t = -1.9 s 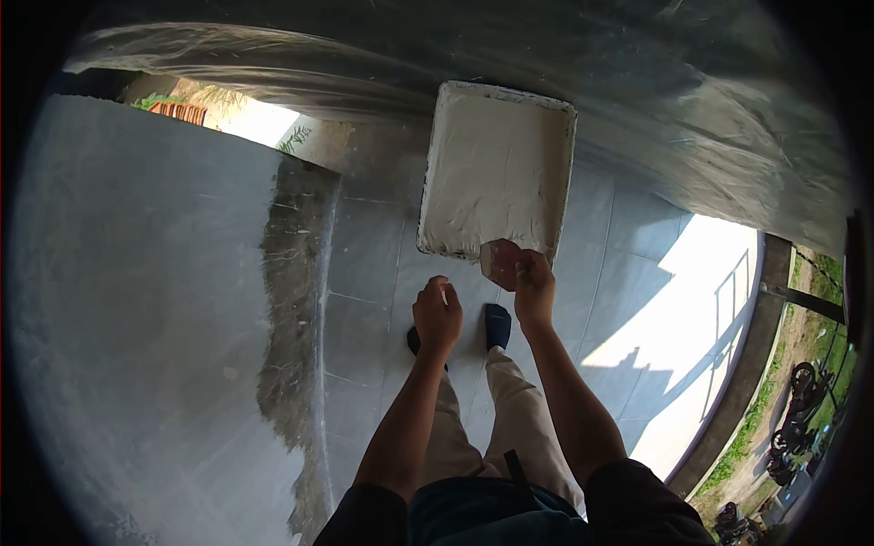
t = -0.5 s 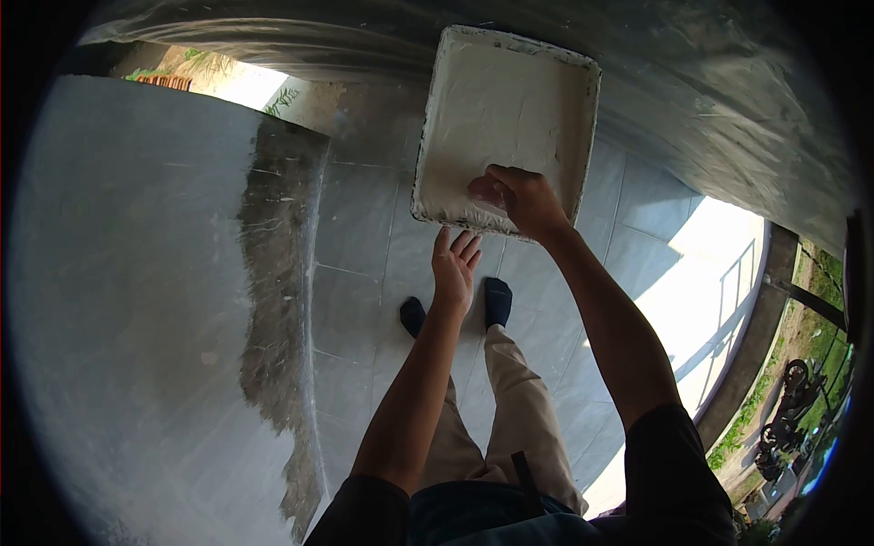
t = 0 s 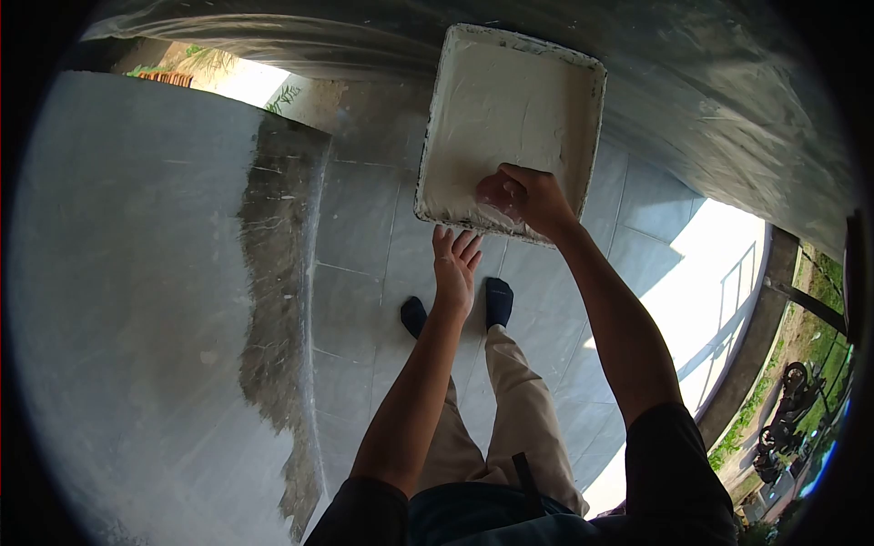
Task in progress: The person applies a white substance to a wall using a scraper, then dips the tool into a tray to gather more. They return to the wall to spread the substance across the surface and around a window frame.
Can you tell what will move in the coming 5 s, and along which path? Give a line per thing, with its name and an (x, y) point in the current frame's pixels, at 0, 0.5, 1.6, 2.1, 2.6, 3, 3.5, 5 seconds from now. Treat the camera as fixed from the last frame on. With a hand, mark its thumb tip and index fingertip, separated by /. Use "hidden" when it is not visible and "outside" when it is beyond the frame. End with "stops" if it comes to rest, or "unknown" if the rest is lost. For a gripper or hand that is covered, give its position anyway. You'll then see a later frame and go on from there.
red plastic scraper: (496, 197) (481, 196) (475, 194) (472, 156) (243, 96) hidden hidden hidden
left hand: (444, 229)/(442, 224) (445, 230)/(432, 224) (417, 235)/(430, 226) (377, 222)/(374, 202) (172, 261)/(134, 218) unknown
right hand: (507, 187)/(499, 168) (489, 185)/(481, 165) (476, 179)/(462, 164) (479, 133)/(459, 122) (260, 47)/(246, 44) unknown

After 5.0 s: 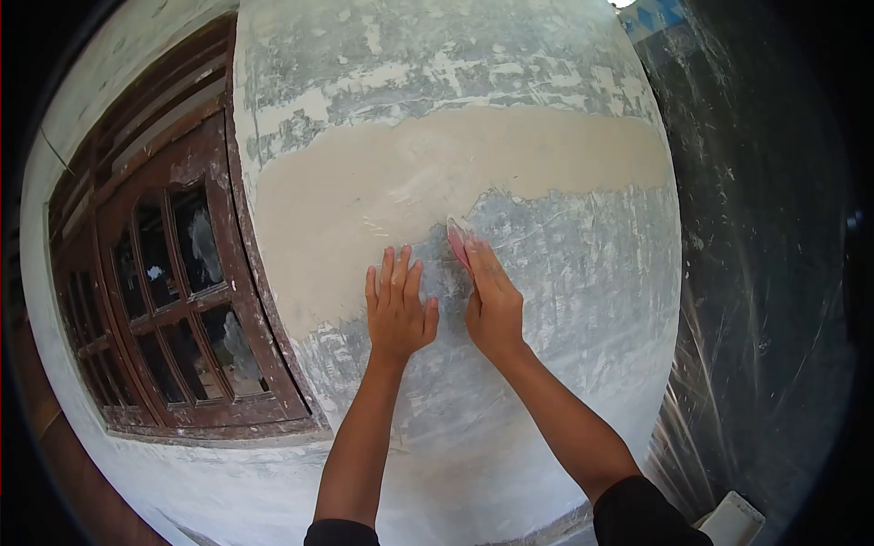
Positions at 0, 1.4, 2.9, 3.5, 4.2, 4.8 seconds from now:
red plastic scraper: (459, 244) (480, 191) (441, 194) (452, 194) (473, 187) (452, 194)
left hand: (432, 297)/(415, 259) (445, 307)/(453, 275) stops
right hand: (476, 282)/(468, 243) (499, 188)/(505, 147) (465, 182)/(468, 145) (468, 189)/(474, 151) (492, 182)/(506, 151) (467, 190)/(482, 156)

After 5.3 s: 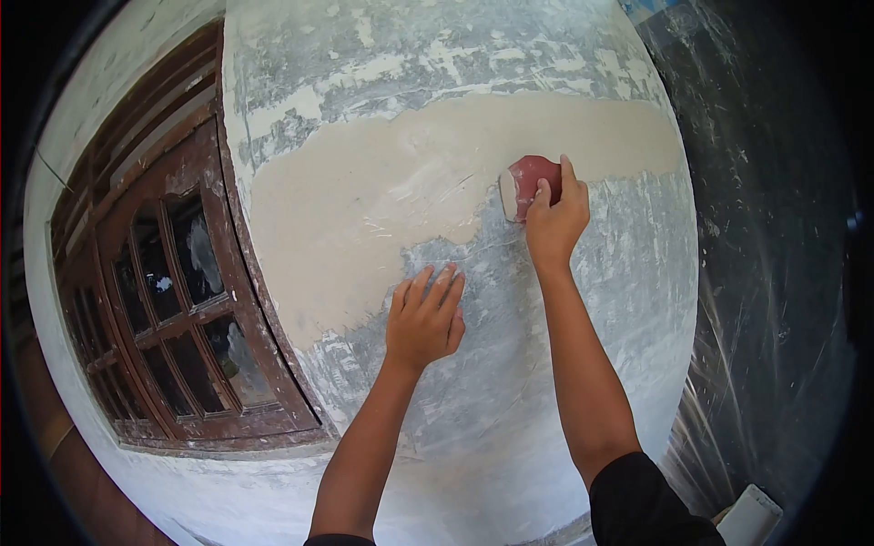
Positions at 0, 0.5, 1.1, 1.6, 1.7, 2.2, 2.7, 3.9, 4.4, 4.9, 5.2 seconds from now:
red plastic scraper: (527, 187) (473, 215) (456, 210) (509, 179) (529, 172) (457, 211) (490, 181) (466, 179) (440, 202) (531, 186) (461, 209)
right hand: (542, 181)/(563, 154) (495, 205)/(495, 168) (470, 206)/(471, 168) (525, 172)/(532, 142) (543, 166)/(556, 135) (475, 200)/(476, 160) (506, 173)/(514, 140) (483, 170)/(486, 137) (451, 200)/(451, 166) (547, 177)/(559, 150) (477, 199)/(479, 166)

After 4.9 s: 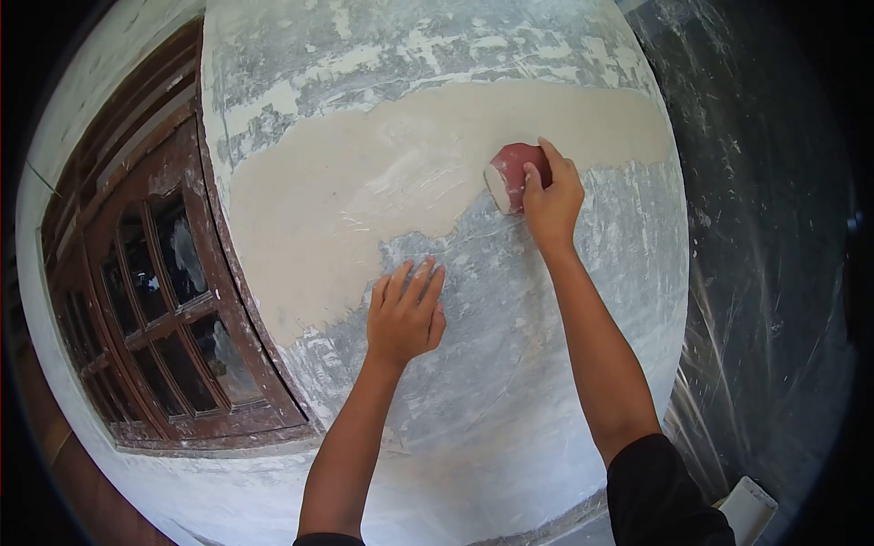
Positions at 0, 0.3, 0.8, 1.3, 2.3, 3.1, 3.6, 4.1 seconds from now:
red plastic scraper: (512, 176) (439, 200) (493, 172) (518, 177) (423, 205) (459, 199) (478, 183) (511, 156)
right hand: (529, 167)/(541, 138) (455, 190)/(457, 157) (510, 163)/(523, 137) (536, 169)/(548, 141) (435, 198)/(434, 164) (480, 185)/(481, 153) (488, 176)/(489, 145) (527, 148)/(535, 121)

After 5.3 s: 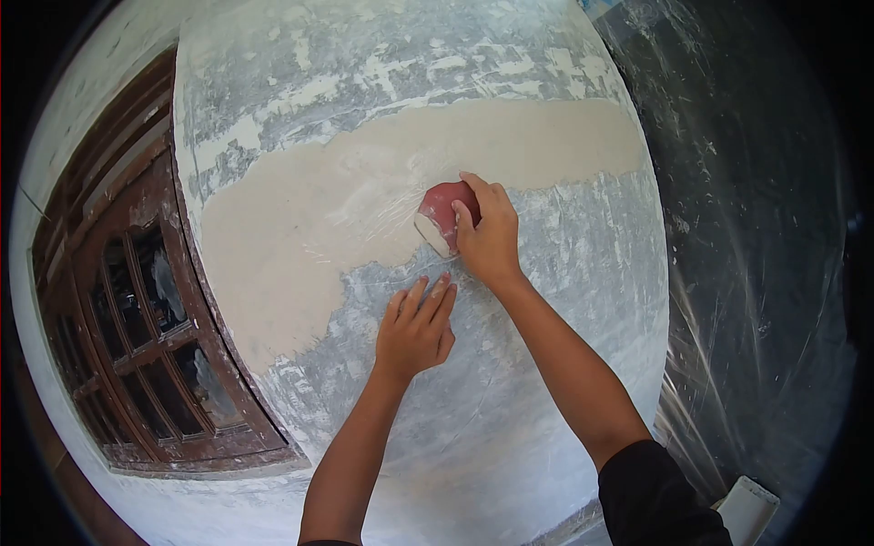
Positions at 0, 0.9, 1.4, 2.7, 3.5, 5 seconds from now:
red plastic scraper: (442, 217) (450, 209) (552, 238) (723, 477) outside (701, 544)
left hand: (441, 322)/(452, 287) (440, 323)/(447, 292) (479, 332)/(482, 306) (684, 508)/(688, 498) outside outside
right hand: (463, 204)/(470, 176) (469, 197)/(477, 169) (572, 231)/(580, 215) (736, 474)/(738, 472) outside outside/(705, 540)

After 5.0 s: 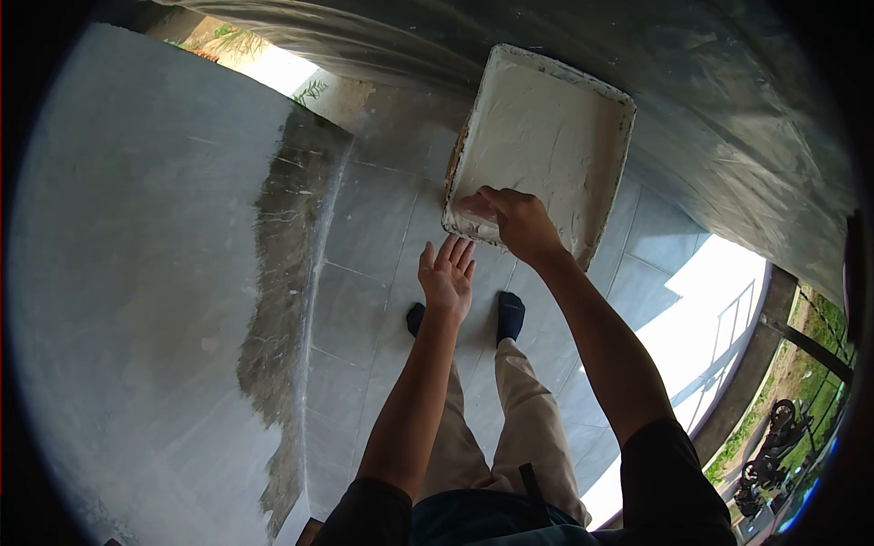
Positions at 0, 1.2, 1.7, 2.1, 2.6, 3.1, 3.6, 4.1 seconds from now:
red plastic scraper: (475, 207) (500, 216) (516, 194) (491, 120) (62, 147) hidden hidden hidden
left hand: (426, 241)/(455, 233) (431, 241)/(452, 232) (425, 232)/(423, 218) (369, 206)/(338, 161) unknown
right hand: (498, 209)/(481, 197) (508, 195)/(496, 181) (534, 177)/(521, 160) (530, 96)/(499, 75) unknown

